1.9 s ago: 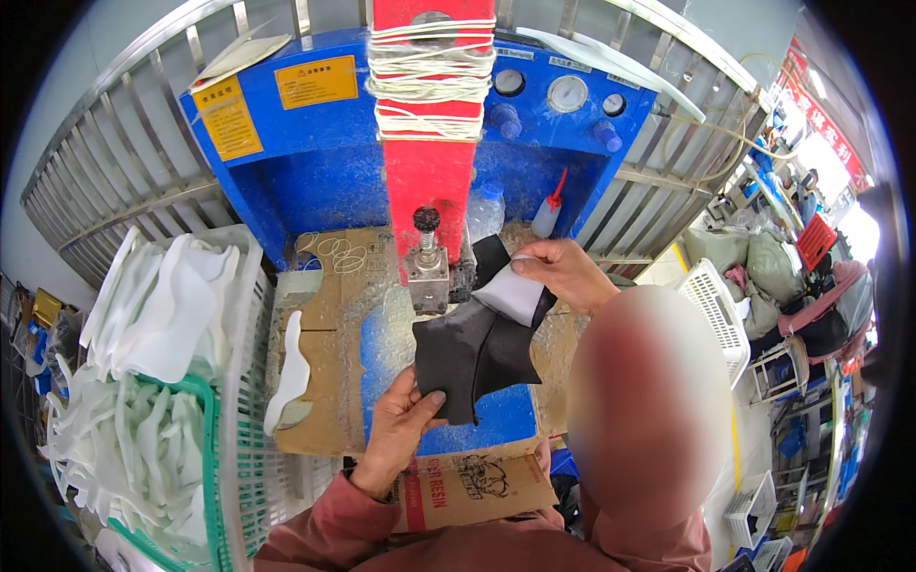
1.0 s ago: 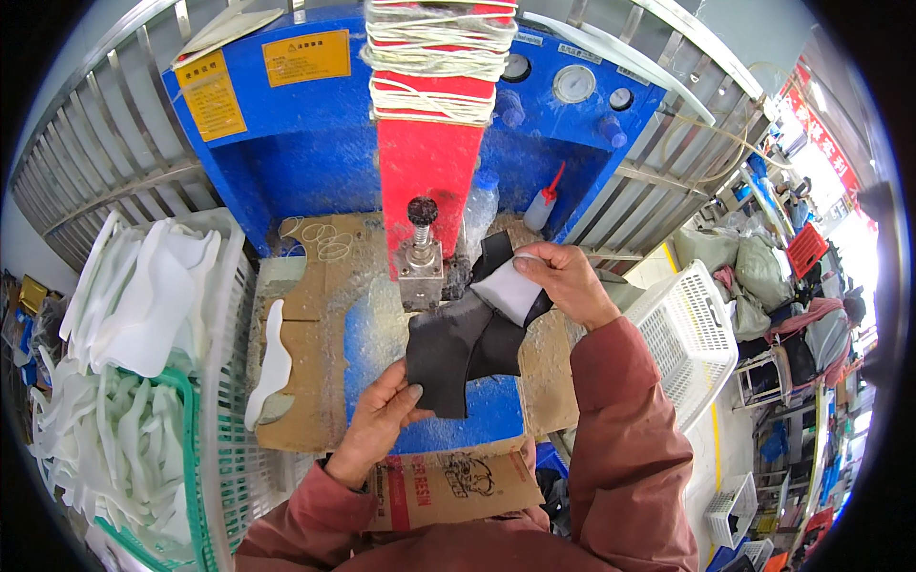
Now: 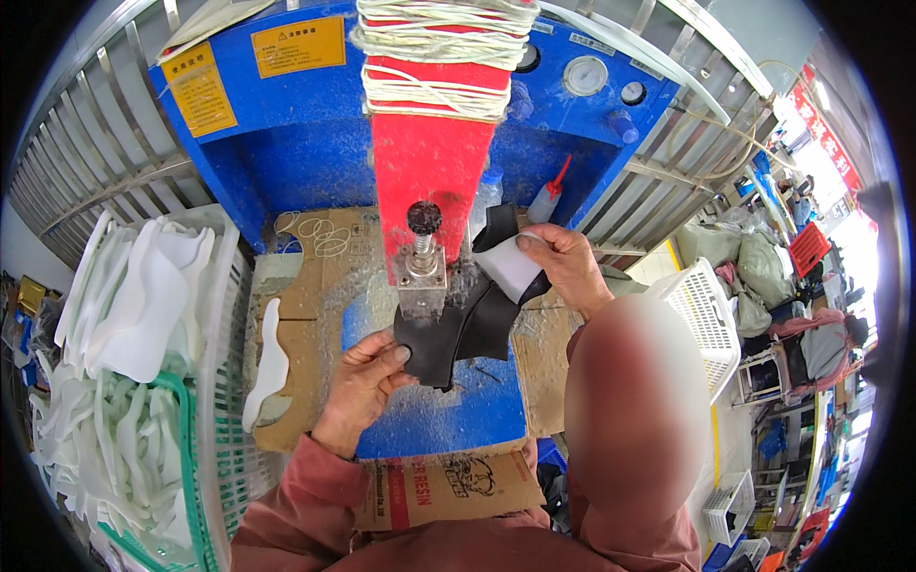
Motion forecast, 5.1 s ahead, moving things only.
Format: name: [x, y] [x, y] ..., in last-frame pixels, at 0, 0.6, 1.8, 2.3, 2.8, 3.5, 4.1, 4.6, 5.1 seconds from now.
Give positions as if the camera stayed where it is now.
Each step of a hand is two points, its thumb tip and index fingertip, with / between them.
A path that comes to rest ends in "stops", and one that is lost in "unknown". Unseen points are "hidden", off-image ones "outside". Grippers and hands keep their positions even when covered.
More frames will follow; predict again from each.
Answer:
black fabric shoe upper with white patch: [469, 306] [469, 286] [451, 323] [428, 347] [418, 349] [402, 327] [393, 311] [407, 309] [457, 307]
left hand: [400, 351]/[401, 330] [388, 324]/[385, 309] [393, 367]/[387, 350] [339, 353]/[337, 348] [319, 348]/[318, 345] [321, 306]/[320, 300] [321, 291]/[324, 283] [343, 274]/[353, 265] [372, 260]/[382, 251]
right hand: [521, 244]/[514, 241] [519, 223]/[513, 221] [505, 268]/[501, 270] [494, 316]/[488, 316] [491, 327]/[485, 322] [493, 300]/[482, 290] [489, 296]/[480, 289] [518, 298]/[509, 288] [543, 292]/[534, 286]

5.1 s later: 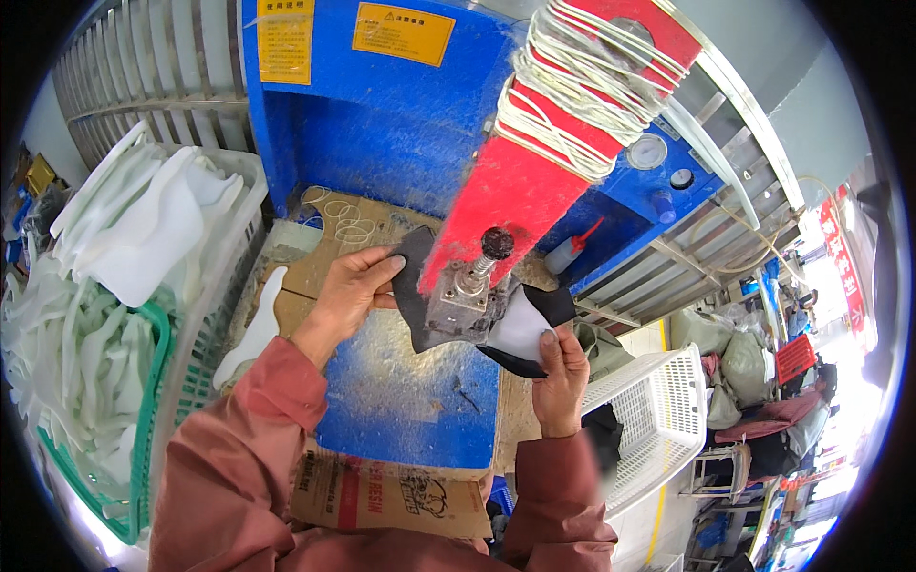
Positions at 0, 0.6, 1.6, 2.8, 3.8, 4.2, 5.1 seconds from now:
black fabric shoe upper with white patch: [465, 329] [467, 336] [480, 347] [485, 389] [619, 538] outside hidden
left hand: [397, 260]/[408, 255] [398, 270]/[407, 266] [404, 288]/[414, 286] [404, 356]/[419, 346] [447, 447]/[460, 426] [465, 450]/[476, 434] [452, 443]/[457, 432]
right hand: [549, 337]/[542, 330] [544, 342]/[540, 336] [543, 360]/[541, 356] [544, 404]/[543, 398] [628, 570]/[626, 564] outside [580, 428]/[584, 427]

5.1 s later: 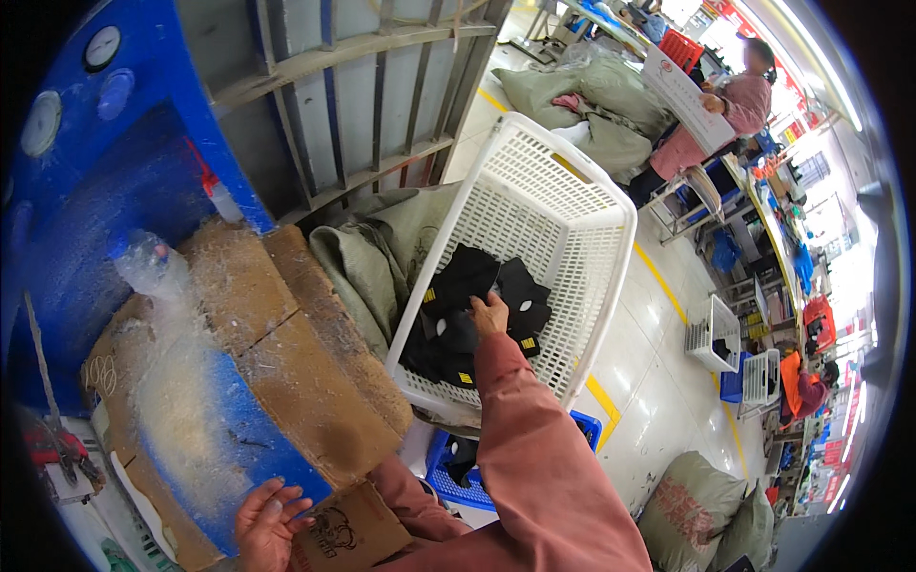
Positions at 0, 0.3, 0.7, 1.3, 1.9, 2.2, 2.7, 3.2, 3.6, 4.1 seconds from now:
black fabric shoe upper with white patch: [455, 329] [421, 350] [241, 532] [217, 559] [213, 521] [193, 487] [183, 473] [180, 475] [174, 479] [159, 465]
left hand: [272, 502]/[274, 482] [303, 490]/[320, 463] [245, 520]/[246, 501] [228, 561]/[214, 537] [224, 531]/[215, 517] [196, 512]/[187, 502] [197, 523]/[175, 500] [201, 525]/[175, 495] [190, 523]/[170, 499] [176, 508]/[160, 486]
right hand: [475, 297]/[481, 290] [469, 358]/[461, 346] [330, 543]/[295, 539] [235, 493]/[232, 480] [209, 463]/[213, 450] [179, 424]/[184, 416] [133, 405]/[140, 402] [133, 399]/[142, 397] [133, 400]/[141, 394] [131, 380]/[137, 372]

